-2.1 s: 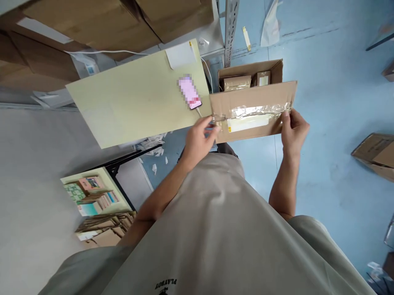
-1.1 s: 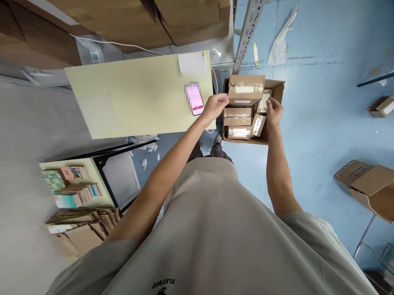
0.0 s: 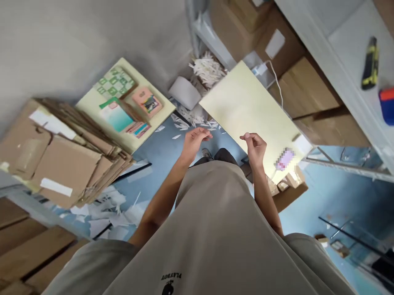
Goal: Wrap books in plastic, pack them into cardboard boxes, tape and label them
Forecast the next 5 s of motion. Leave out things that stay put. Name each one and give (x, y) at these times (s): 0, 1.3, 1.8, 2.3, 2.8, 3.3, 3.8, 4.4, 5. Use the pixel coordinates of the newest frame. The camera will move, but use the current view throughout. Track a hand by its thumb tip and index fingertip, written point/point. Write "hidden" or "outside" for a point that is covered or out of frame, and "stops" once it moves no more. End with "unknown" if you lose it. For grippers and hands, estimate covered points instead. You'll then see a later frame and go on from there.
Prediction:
green and white checkered book: (114, 84) (114, 84) (116, 87) (93, 70) (166, 92) (214, 115) (251, 124) (262, 111) (258, 119)
left hand: (210, 131)/(207, 136) (92, 92)/(88, 95) (111, 95)/(108, 98) (83, 72)/(80, 82) (152, 104)/(160, 104) (196, 115)/(201, 112) (244, 124)/(240, 121) (255, 129)/(257, 120) (256, 111)/(249, 115)
right hand: (246, 132)/(242, 140) (112, 78)/(125, 79) (119, 85)/(127, 85) (111, 67)/(127, 75) (162, 81)/(179, 85) (220, 112)/(226, 114) (264, 121)/(261, 122) (258, 110)/(258, 113) (275, 118)/(264, 119)

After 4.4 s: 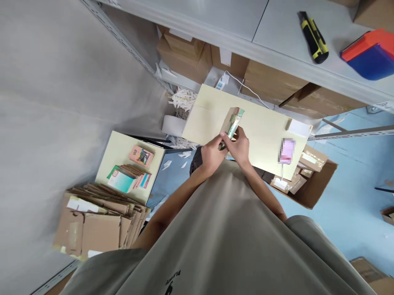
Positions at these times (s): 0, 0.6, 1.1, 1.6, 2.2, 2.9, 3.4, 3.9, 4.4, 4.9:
green and white checkered book: (231, 125) (232, 135) (231, 125) (229, 132) (230, 124) (229, 129) (229, 126) (232, 131) (224, 133) (223, 132)
left hand: (231, 146)/(229, 138) (219, 135)/(220, 137) (237, 143)/(232, 136) (221, 136)/(218, 133) (228, 140)/(229, 135) (218, 133)/(215, 132) (226, 135)/(221, 126) (218, 139)/(214, 132) (211, 138)/(207, 127) (213, 135)/(210, 135)
right hand: (223, 131)/(228, 129) (241, 132)/(236, 133) (227, 133)/(229, 133) (240, 133)/(232, 131) (223, 129)/(229, 133) (238, 130)/(235, 124) (235, 127)/(231, 127) (237, 136)/(237, 133) (238, 138)/(240, 129) (236, 136)/(236, 139)

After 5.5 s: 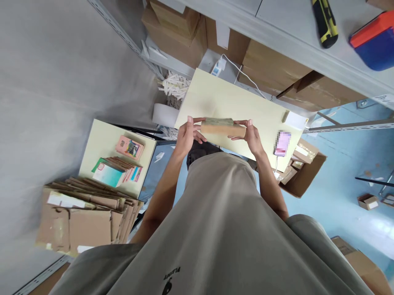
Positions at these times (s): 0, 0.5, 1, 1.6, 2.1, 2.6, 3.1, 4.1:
green and white checkered book: (222, 128) (230, 121) (222, 116) (205, 96) (204, 87) stops
translucent plastic wrap sheet: (190, 110) (190, 110) (190, 110) (190, 110) (190, 110) (184, 110) (168, 91) (246, 128)
left hand: (195, 115)/(205, 123) (234, 131)/(240, 124) (216, 127)/(218, 115) (194, 101)/(194, 97) (196, 95)/(198, 89) (181, 111)/(183, 112) (164, 103)/(165, 104) (228, 127)/(228, 120)
right hand: (248, 120)/(235, 127) (218, 125)/(217, 130) (219, 126)/(220, 130) (213, 98)/(214, 101) (210, 89)/(212, 95) (205, 118)/(204, 121) (191, 101)/(195, 111) (270, 138)/(272, 141)

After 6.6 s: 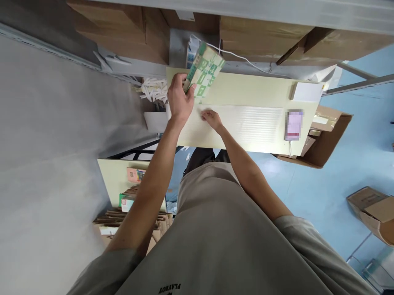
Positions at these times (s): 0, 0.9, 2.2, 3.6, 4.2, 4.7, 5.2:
green and white checkered book: (204, 71) (249, 123) (245, 125) (246, 124) (242, 124) (226, 122) (217, 121)
translucent plastic wrap sheet: hidden (224, 125) (263, 128) hidden (246, 125) (226, 122) (217, 121)
left hand: (195, 85)/(189, 82) (242, 126)/(238, 127) (235, 127)/(233, 126) (244, 130)/(240, 123) (246, 143)/(246, 129) (227, 139)/(225, 139) (219, 139)/(220, 143)

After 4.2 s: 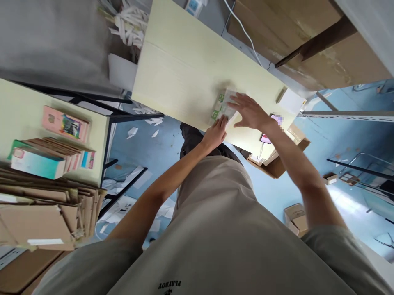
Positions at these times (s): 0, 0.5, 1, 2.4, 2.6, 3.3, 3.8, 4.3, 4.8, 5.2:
green and white checkered book: (225, 109) (210, 99) (200, 97) stops
translucent plastic wrap sheet: (229, 111) (210, 99) (200, 97) stops
yellow and black utility knife: hidden hidden hidden outside outside (243, 77) (198, 90) (191, 84) (190, 87) (181, 116)
left hand: (223, 132)/(228, 117) (205, 119)/(202, 120) (196, 118)/(196, 124) outside outside (184, 102)/(189, 88) (178, 91)/(191, 82) (175, 90)/(191, 80) (181, 91)/(192, 81) (187, 95)/(193, 78)
right hand: (226, 120)/(229, 107) (211, 86)/(220, 79) (198, 84)/(205, 77) outside outside (242, 85)/(244, 75) (196, 97)/(201, 86) (189, 90)/(195, 79) (187, 97)/(193, 86) (180, 124)/(182, 115)

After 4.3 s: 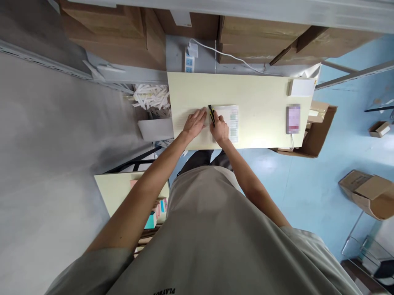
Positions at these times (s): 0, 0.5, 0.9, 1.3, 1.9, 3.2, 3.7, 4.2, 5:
green and white checkered book: (227, 122) (227, 122) (227, 122) (227, 122) (231, 128) (223, 123) (240, 125) (264, 114) (249, 110)
translucent plastic wrap sheet: (227, 122) (227, 122) (227, 122) (227, 122) (231, 128) (223, 123) (240, 125) (262, 115) (249, 110)
yellow and black utility knife: (212, 116) (212, 119) (215, 143) (222, 153) (279, 102) outside stops
left hand: (203, 126)/(210, 113) (207, 124)/(211, 113) (212, 125)/(210, 110) (214, 126)/(211, 110) (234, 117)/(237, 104) (221, 132)/(216, 126) unknown
right hand: (214, 122)/(213, 110) (214, 128)/(214, 116) (219, 150)/(215, 142) (226, 159)/(222, 153) (273, 117)/(285, 99) unknown

